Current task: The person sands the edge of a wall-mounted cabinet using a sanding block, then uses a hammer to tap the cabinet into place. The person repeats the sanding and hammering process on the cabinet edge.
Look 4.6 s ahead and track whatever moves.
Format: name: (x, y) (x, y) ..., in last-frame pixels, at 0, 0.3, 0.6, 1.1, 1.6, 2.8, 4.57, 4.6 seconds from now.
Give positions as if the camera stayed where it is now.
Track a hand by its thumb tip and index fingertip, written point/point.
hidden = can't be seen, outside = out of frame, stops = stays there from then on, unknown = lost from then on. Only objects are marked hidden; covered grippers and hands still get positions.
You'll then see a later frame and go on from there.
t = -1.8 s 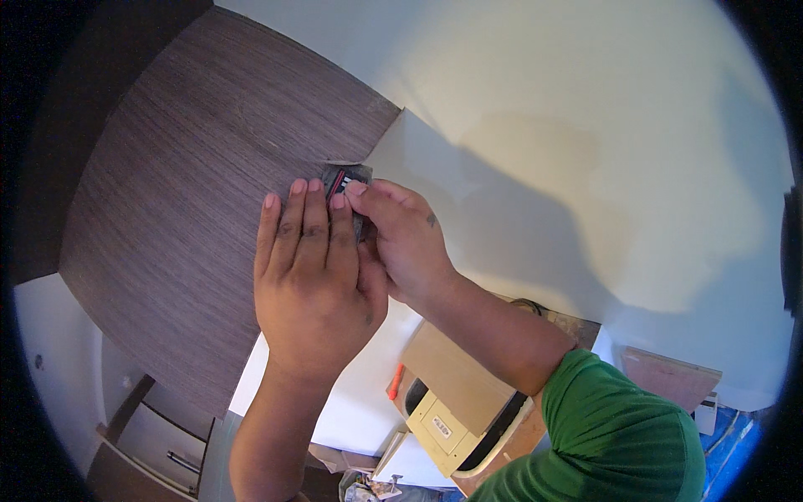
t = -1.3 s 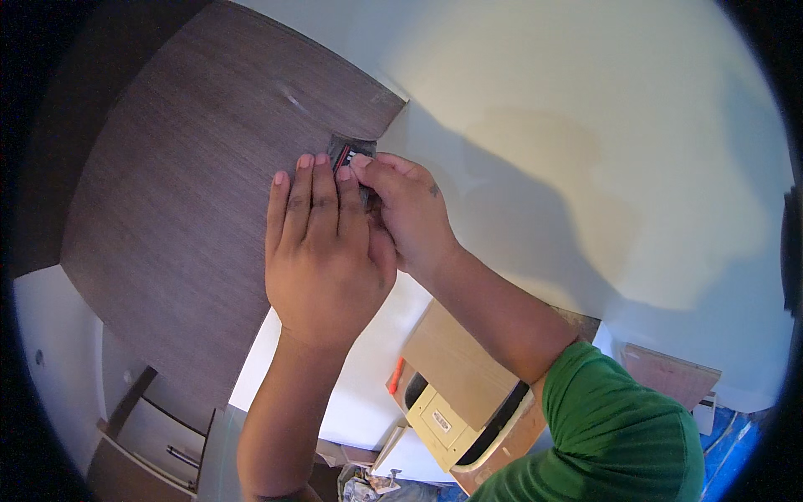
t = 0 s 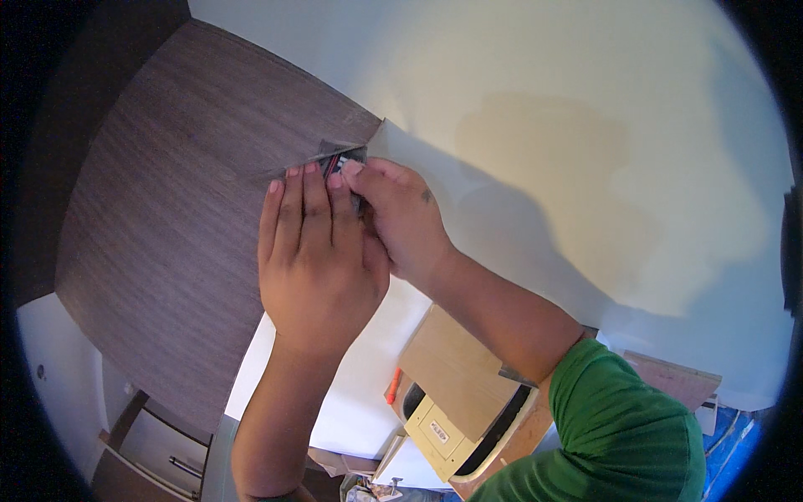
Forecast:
flat metal blade with black label: (341, 176) (343, 186) (353, 179) (352, 177) (355, 176) (366, 158) (358, 145) (357, 145)
left hand: (378, 243)/(376, 202) (377, 249)/(371, 207) (380, 241)/(373, 199) (378, 246)/(370, 207) (384, 241)/(377, 204) (398, 228)/(391, 193) (391, 219)/(379, 187) (391, 222)/(379, 189)
right hand: (353, 162)/(338, 182) (355, 170)/(342, 187) (369, 166)/(357, 183) (372, 162)/(357, 178) (373, 165)/(361, 182) (378, 148)/(368, 166) (378, 132)/(365, 148) (377, 134)/(363, 149)

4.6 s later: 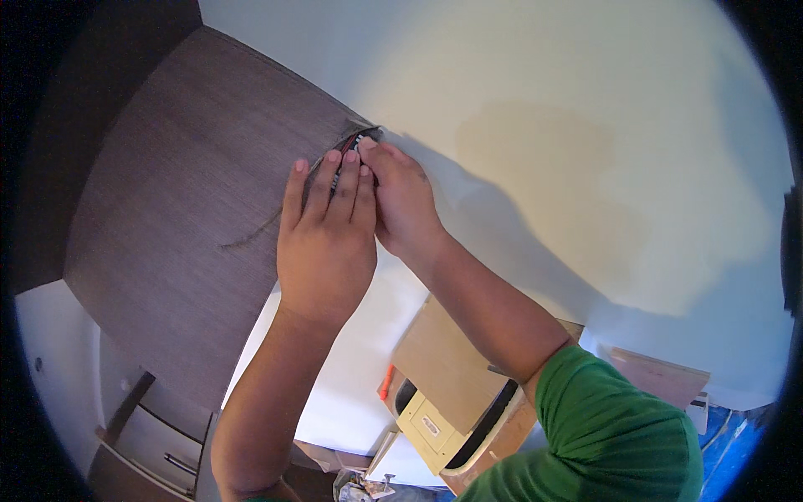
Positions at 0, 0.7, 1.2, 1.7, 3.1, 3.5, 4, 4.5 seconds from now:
flat metal blade with black label: (349, 153) (347, 152) (342, 158) (455, 308) (549, 428) (536, 494) (620, 467) (660, 480)
thin brown laminate strip: (307, 178) (307, 178) (307, 178) hidden outside (475, 494) (585, 466) (718, 460)
left hand: (379, 221)/(368, 192) (374, 219)/(362, 191) (368, 207)/(354, 180) unknown
right hand: (367, 143)/(355, 156) (366, 139)/(354, 153) (367, 136)/(356, 149) (471, 274)/(457, 282) (547, 402)/(539, 405) (516, 494)/(522, 488) (597, 480)/(603, 476) (686, 488)/(688, 487)

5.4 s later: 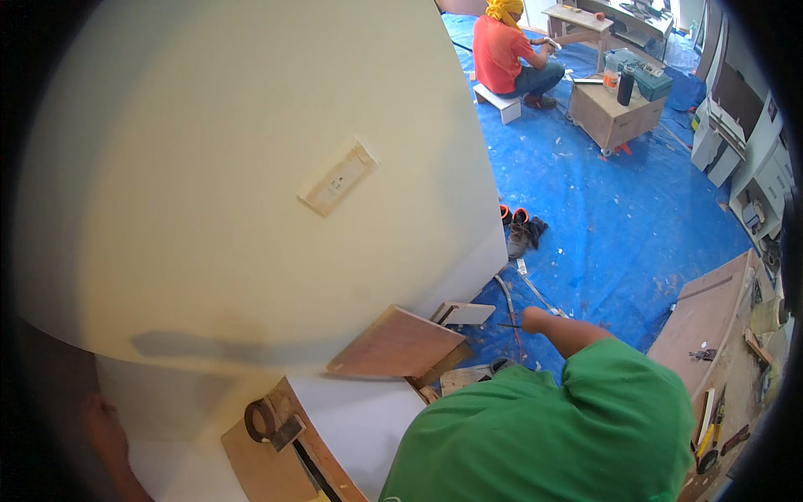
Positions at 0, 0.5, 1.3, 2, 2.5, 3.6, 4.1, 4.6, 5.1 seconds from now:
flat metal blade with black label: (517, 326) (503, 331) (479, 339) (466, 397) (101, 368) (83, 363) stops
left hand: (107, 404)/(106, 404) (419, 446)/(428, 452) (415, 476)/(431, 472) outside outside outside outside stops
right hand: (523, 327)/(526, 326) (504, 335)/(504, 328) (487, 348)/(494, 344) (453, 397)/(458, 397) (93, 375)/(97, 371) stops

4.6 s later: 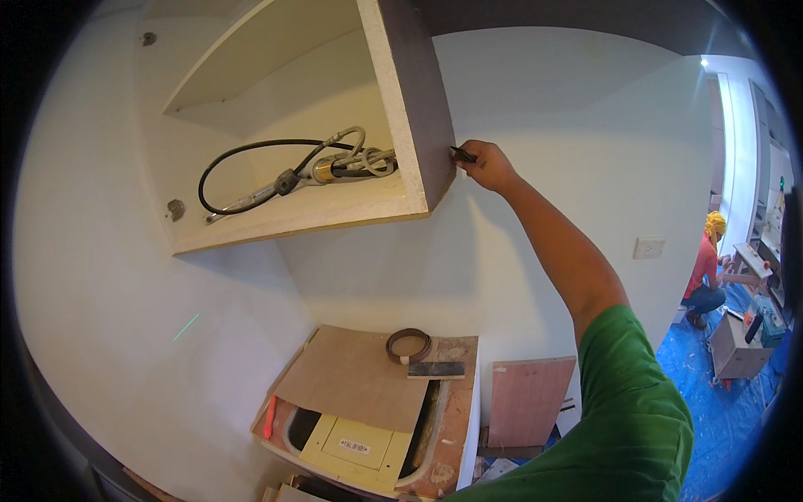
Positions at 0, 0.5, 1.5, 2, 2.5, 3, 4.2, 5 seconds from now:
flat metal blade with black label: (464, 156) (466, 150) (550, 452) (560, 450) (523, 373) (521, 351) (434, 257) (410, 243)
left hand: outside outside (455, 489)/(455, 496) (468, 448)/(470, 457) (413, 401)/(409, 394) (401, 233)/(406, 221) (410, 323)/(437, 233) (394, 315)/(417, 243)
right hand: (460, 159)/(460, 159) (458, 155)/(458, 158) (545, 454)/(543, 456) (551, 444)/(551, 447) (515, 370)/(515, 367) (513, 345)/(511, 347) (444, 234)/(426, 243) (414, 231)/(403, 238)

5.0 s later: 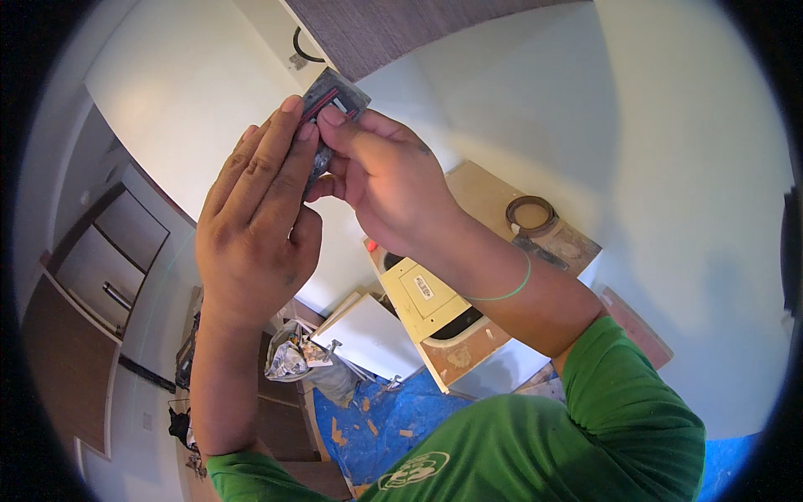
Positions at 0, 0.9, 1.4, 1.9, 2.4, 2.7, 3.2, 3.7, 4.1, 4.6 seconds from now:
flat metal blade with black label: (322, 123) (333, 107) (341, 101) (348, 87) (346, 94) (364, 83) (369, 80) (381, 60) (382, 66) (396, 61)
left hand: (282, 200)/(312, 128) (287, 189)/(317, 123) (296, 181)/(325, 116) (311, 165)/(337, 104) (313, 172)/(335, 110) (331, 167)/(352, 107) (328, 168)/(360, 95) (341, 142)/(374, 67) (342, 145)/(371, 82) (367, 123)/(385, 81)
right hand: (337, 106)/(311, 118) (343, 99)/(316, 123) (349, 94)/(324, 120) (358, 79)/(334, 109) (356, 80)/(333, 112) (381, 72)/(352, 99) (379, 72)/(357, 106) (395, 49)/(372, 86) (391, 57)/(366, 85) (409, 59)/(379, 68)

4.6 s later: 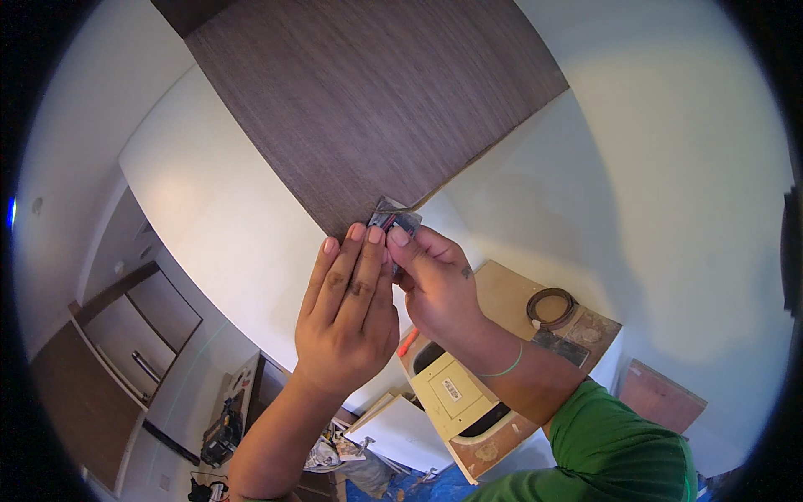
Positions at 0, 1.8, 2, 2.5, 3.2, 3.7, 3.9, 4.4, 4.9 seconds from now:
flat metal blade with black label: (391, 230) (421, 199) (426, 189) (434, 198) (447, 175) (453, 186) (454, 178) (458, 162) (470, 168)
left hand: (374, 287)/(384, 251) (402, 271)/(416, 223) (416, 250)/(421, 215) (411, 265)/(424, 221) (425, 239)/(441, 195) (427, 249)/(445, 200) (432, 241)/(451, 194) (438, 227)/(455, 178) (463, 218)/(464, 186)
right hand: (402, 226)/(379, 237) (431, 197)/(407, 210) (438, 187)/(415, 204) (444, 194)/(420, 207) (459, 175)/(439, 187) (460, 181)/(440, 194) (465, 174)/(447, 190) (468, 158)/(450, 177) (478, 168)/(459, 175)

